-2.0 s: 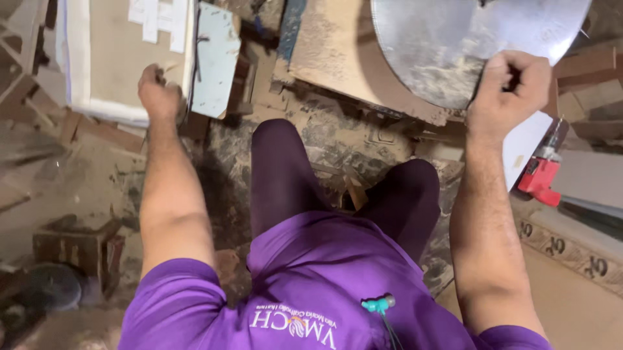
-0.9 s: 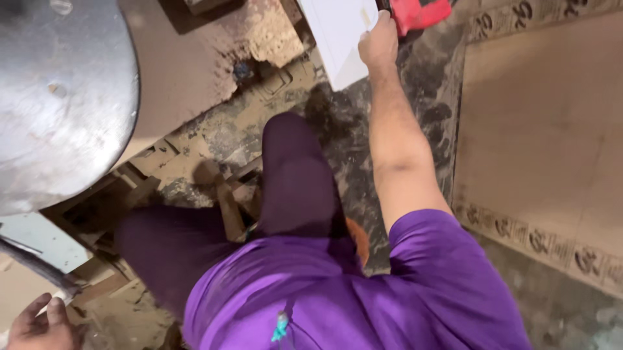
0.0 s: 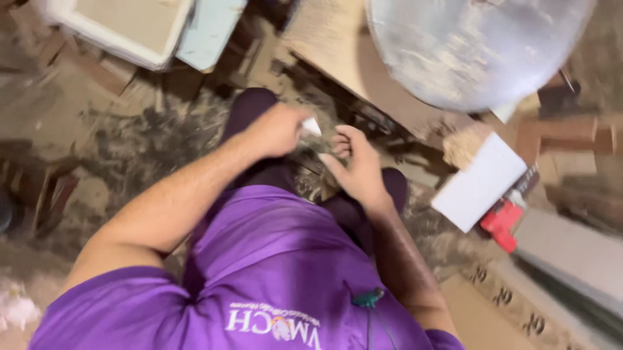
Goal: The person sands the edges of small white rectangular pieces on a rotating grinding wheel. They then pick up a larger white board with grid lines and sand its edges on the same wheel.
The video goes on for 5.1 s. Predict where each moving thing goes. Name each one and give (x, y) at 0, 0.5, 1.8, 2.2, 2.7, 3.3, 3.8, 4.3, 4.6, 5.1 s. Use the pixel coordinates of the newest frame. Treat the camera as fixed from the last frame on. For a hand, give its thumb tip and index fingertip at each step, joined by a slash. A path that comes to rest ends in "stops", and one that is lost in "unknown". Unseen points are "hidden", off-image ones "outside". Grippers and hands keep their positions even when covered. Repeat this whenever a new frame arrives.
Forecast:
white board with grid lines: (479, 182) (479, 182) (479, 182) (445, 129) (448, 137) (498, 150) (473, 135) (444, 128) (345, 40) outside
small white triangular piece: (311, 126) (121, 23) hidden hidden hidden hidden hidden hidden hidden hidden
left hand: (300, 128)/(305, 119) (110, 27)/(102, 16) (119, 100)/(118, 94) (155, 87)/(150, 81) (171, 71)/(161, 59) (188, 75)/(181, 62) (193, 76)/(187, 62) (295, 131)/(300, 101) (266, 54)/(266, 25) outside
right hand: (326, 153)/(339, 132) (336, 133)/(344, 121) (411, 132)/(422, 133) (415, 139)/(409, 142) (428, 145)/(421, 144) (533, 177)/(528, 177) (502, 150)/(509, 156) (528, 194)/(513, 172) (419, 97)/(408, 83) (369, 63)/outside

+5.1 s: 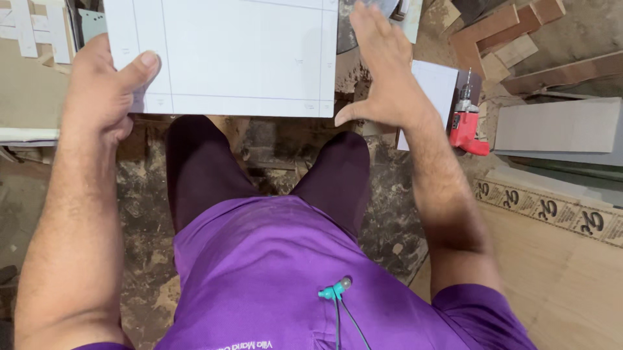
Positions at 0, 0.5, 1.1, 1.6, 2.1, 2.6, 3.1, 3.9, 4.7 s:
white board with grid lines: (229, 49) (227, 30) (229, 29) (230, 30) (231, 30) (224, 28) (220, 15) stops
left hand: (155, 56)/(146, 43) (155, 25)/(143, 7) (147, 10)/(132, 3) (146, 7)/(137, 20) (145, 8)/(137, 26) (140, 9)/(127, 11) (147, 10)/(134, 1) (145, 8)/(122, 4) (141, 4)/outside
right hand: (335, 120)/(359, 17) (331, 95)/outside (330, 89)/outside (330, 90)/outside (328, 92)/outside (328, 95)/outside (329, 95)/outside (326, 98)/outside (323, 93)/outside

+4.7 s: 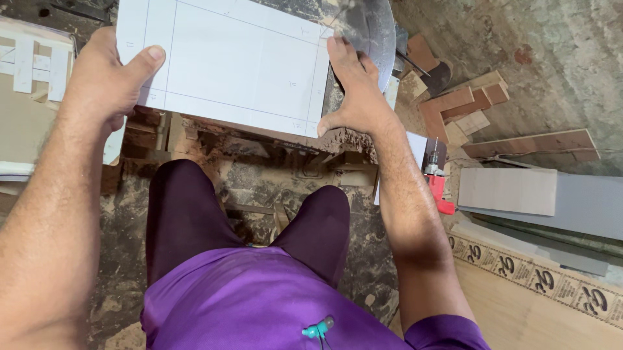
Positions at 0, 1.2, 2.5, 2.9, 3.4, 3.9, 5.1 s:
white board with grid lines: (226, 62) (223, 57) (224, 47) (224, 46) (225, 43) (227, 41) (230, 39)
left hand: (157, 51)/(135, 42) (157, 39)/(137, 35) (155, 30)/(132, 24) (152, 23)/(133, 29) (153, 21)/(132, 29) (153, 17)/(132, 12) (150, 12)/(141, 42)
right hand: (316, 139)/(334, 40) (317, 135)/(334, 37) (319, 126)/(335, 29) (320, 121)/(334, 30) (321, 117)/(339, 27) (321, 113)/(338, 23) (321, 102)/(338, 20)

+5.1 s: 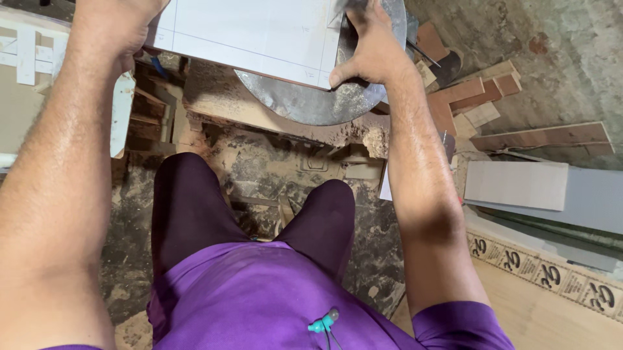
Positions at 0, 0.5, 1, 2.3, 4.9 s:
white board with grid lines: (243, 19) (243, 19) (244, 19) (250, 20) (266, 17)
left hand: outside/(154, 19) outside/(147, 6) outside outside unknown
right hand: (333, 87)/(351, 2) (333, 83)/outside (331, 77)/outside (334, 67)/(345, 2) (336, 48)/(349, 27)

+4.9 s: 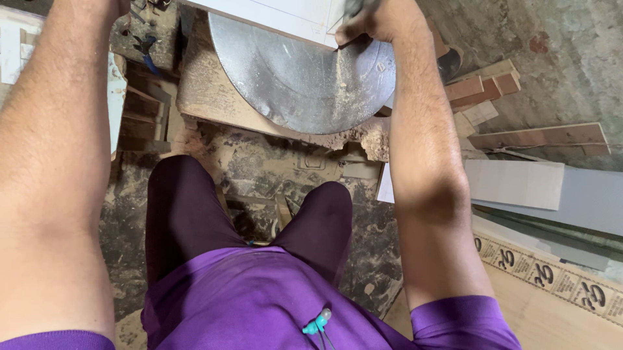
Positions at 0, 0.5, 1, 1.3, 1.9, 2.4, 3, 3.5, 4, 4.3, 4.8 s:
white board with grid lines: (268, 8) (268, 6) outside outside (218, 74) (225, 114) (288, 120) (292, 128) (264, 96) stops
narrow white board strip: hidden hidden hidden (339, 6) (379, 111) (356, 125) (369, 137) hidden hidden hidden hidden
right hand: (338, 39)/(351, 18) (352, 27)/(356, 11) (368, 9)/(369, 3) (356, 18)/outside (376, 114)/(381, 103) (355, 136)/(359, 131) (356, 179)/(352, 164) (392, 115)/(393, 112) (344, 160)/(362, 62) (343, 154)/(357, 59) (340, 157)/(356, 57)

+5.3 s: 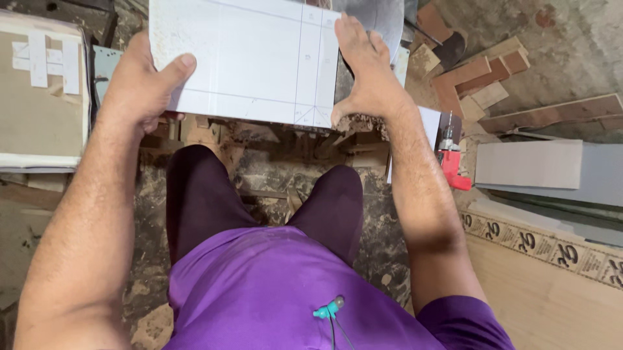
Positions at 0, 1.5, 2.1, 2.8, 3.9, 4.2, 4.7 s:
white board with grid lines: (243, 58) (245, 58) (244, 58) (244, 57) (241, 49) stops
left hand: (192, 57)/(175, 35) (191, 54)/(168, 38) (188, 59)/(163, 43) (191, 56)/(169, 35) (187, 46)/(164, 29) (186, 43)/(162, 21) (187, 42)/(161, 21)

